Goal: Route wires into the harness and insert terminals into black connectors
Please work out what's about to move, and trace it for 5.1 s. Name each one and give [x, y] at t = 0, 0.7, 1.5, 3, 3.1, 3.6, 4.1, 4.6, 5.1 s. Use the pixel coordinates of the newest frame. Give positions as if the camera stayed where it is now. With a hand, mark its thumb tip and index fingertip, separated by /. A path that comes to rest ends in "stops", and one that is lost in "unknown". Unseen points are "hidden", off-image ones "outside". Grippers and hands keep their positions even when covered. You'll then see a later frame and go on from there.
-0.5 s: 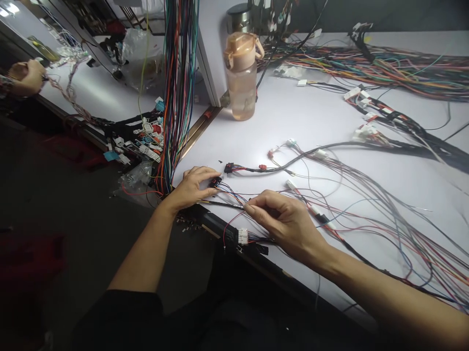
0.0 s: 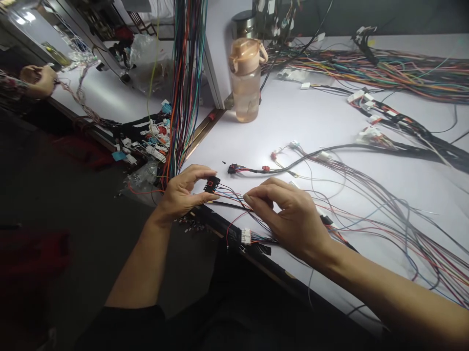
black multi-pin connector with colored harness wires: [212, 184] [211, 205] [225, 224] [229, 205] [224, 198] [222, 185] [233, 182] stops
thin wire with metal terminal: [245, 197] [233, 206] [243, 222] [276, 202] [283, 195] [253, 183] [255, 177] stops
left hand: [216, 199]/[215, 174] [218, 223]/[215, 191] [232, 249]/[231, 210] [234, 219]/[227, 191] [230, 211]/[221, 186] [224, 194]/[219, 176] [236, 193]/[235, 168] [237, 192]/[232, 167] [235, 190]/[232, 166]
right hand: [250, 197]/[247, 201] [240, 207]/[237, 213] [250, 224]/[246, 232] [284, 202]/[279, 210] [287, 195]/[286, 203] [259, 182]/[257, 189] [261, 176]/[258, 179] stops

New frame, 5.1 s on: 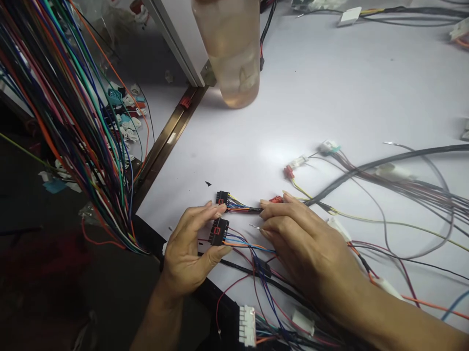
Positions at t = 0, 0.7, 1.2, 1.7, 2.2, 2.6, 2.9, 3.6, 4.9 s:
black multi-pin connector with colored harness wires: [218, 231] [215, 228] [215, 227] [215, 228] [213, 229] [215, 231] [215, 233] [220, 232] [208, 246]
thin wire with metal terminal: [259, 228] [260, 228] [260, 227] [261, 230] [259, 228] [249, 236] [246, 229] [240, 226] [255, 269]
left hand: [225, 246]/[214, 209] [214, 242]/[210, 205] [215, 241]/[211, 205] [216, 243]/[213, 206] [218, 241]/[215, 208] [220, 243]/[219, 217] [221, 245]/[223, 218] [221, 246]/[225, 220] [218, 266]/[204, 226]
right hand: [273, 232]/[265, 238] [273, 230]/[265, 237] [273, 230]/[266, 237] [273, 229]/[265, 236] [271, 230]/[264, 236] [258, 235]/[255, 240] [256, 230]/[251, 234] [254, 227]/[248, 235] [260, 274]/[268, 293]

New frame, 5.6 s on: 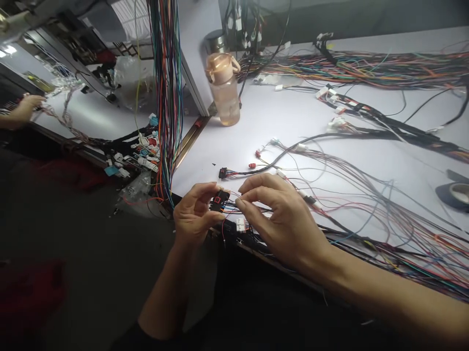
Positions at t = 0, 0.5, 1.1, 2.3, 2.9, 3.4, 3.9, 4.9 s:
black multi-pin connector with colored harness wires: [219, 201] [233, 224] [247, 238] [250, 243] [252, 246] [250, 246] [252, 248] [257, 250]
thin wire with metal terminal: [237, 197] [250, 218] [262, 232] [262, 239] [264, 243] [273, 250] [274, 252] [274, 254]
left hand: [225, 217]/[214, 187] [242, 247]/[227, 206] [257, 258]/[244, 224] [257, 265]/[244, 226] [258, 264]/[248, 232] [257, 266]/[245, 232] [259, 269]/[246, 233] [263, 270]/[254, 237]
right hand: [241, 201]/[241, 209] [256, 222]/[255, 234] [266, 233]/[262, 243] [267, 240]/[264, 243] [272, 243]/[268, 248] [281, 247]/[277, 253] [281, 250]/[280, 257] [281, 255]/[278, 255]

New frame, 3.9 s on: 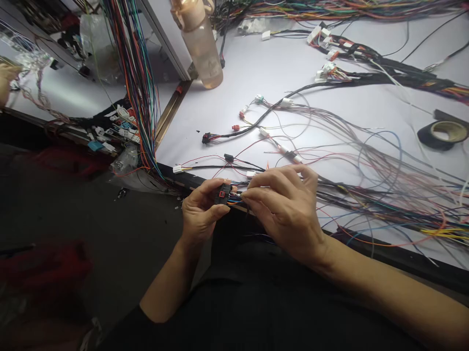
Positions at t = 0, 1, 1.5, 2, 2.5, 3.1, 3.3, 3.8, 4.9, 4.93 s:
black multi-pin connector with colored harness wires: [223, 194] [228, 197] [229, 198] [230, 197] [233, 198] [230, 202] [213, 185] [186, 118] [186, 146] [186, 146]
left hand: [229, 210]/[218, 183] [234, 212]/[225, 186] [234, 211]/[227, 185] [235, 208]/[229, 185] [238, 211]/[230, 186] [234, 212]/[228, 190] [219, 196]/[210, 172] [183, 116]/[174, 100] [190, 151]/[190, 142] [190, 152]/[190, 142]
right hand: [246, 191]/[246, 197] [248, 197]/[247, 199] [250, 195]/[253, 203] [250, 192]/[254, 202] [249, 195]/[249, 198] [246, 203]/[242, 193] [231, 203]/[237, 173] [241, 168]/[248, 175] [249, 160]/[253, 166] [246, 157]/[250, 162]

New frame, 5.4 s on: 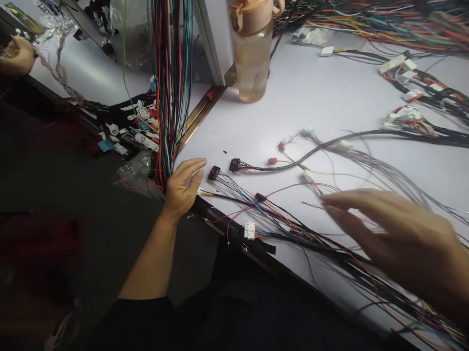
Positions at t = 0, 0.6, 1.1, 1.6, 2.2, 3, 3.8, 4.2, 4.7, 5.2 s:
left hand: [201, 173]/[207, 163] [293, 250]/[323, 242] [355, 266]/[407, 262] [353, 265]/[394, 267] [352, 265]/[379, 262] [367, 274]/[386, 265] [359, 268]/[387, 266] [354, 271]/[380, 266] [345, 272]/[381, 268] [348, 274]/[391, 258]
right hand: [331, 213]/[324, 204] outside outside outside outside outside outside outside outside outside/[447, 349]

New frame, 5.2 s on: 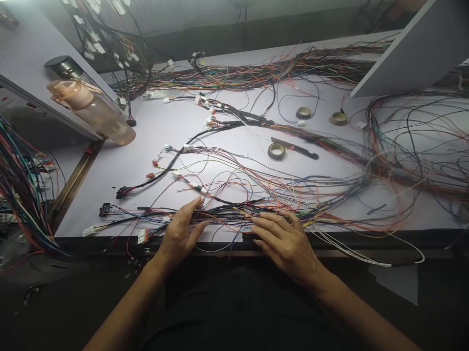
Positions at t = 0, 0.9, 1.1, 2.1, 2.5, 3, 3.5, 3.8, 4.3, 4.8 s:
left hand: [206, 223]/[202, 199] [205, 220]/[212, 214] [204, 220]/[212, 214] [230, 160]/[226, 160] [224, 197]/[232, 187] [212, 217]/[222, 207] [205, 228]/[214, 220] stops
right hand: [258, 238]/[250, 228] [220, 219]/[221, 210] [223, 225]/[222, 209] [230, 230]/[230, 209] [229, 231]/[229, 209] [302, 224]/[293, 211] [298, 230]/[293, 220] [266, 227]/[260, 222] [239, 219]/[245, 223] [242, 211]/[253, 226]

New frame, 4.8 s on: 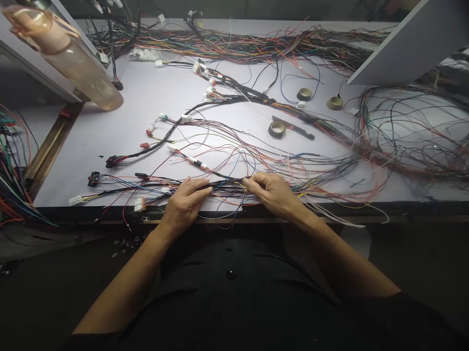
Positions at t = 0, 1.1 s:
left hand: [206, 198]/[214, 192] [213, 215]/[215, 198]
right hand: [244, 181]/[254, 196] [229, 202]/[220, 189]

